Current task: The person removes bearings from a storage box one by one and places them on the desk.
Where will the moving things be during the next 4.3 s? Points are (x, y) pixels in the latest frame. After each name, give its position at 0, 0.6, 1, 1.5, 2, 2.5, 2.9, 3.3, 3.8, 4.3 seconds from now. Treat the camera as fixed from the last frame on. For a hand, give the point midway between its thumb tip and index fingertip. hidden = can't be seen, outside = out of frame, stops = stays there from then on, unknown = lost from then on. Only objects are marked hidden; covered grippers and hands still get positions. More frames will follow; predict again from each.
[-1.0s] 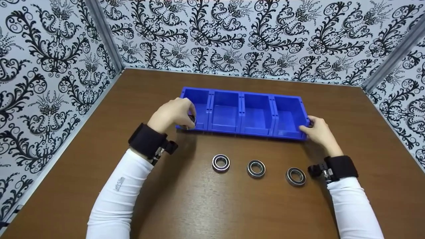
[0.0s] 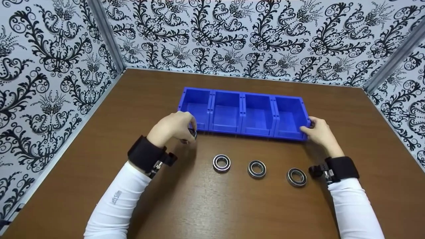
metal ball bearing: (189, 134) (189, 144) (188, 150) (188, 154) stops
left hand: (195, 139) (195, 149) (195, 155) (192, 159) stops

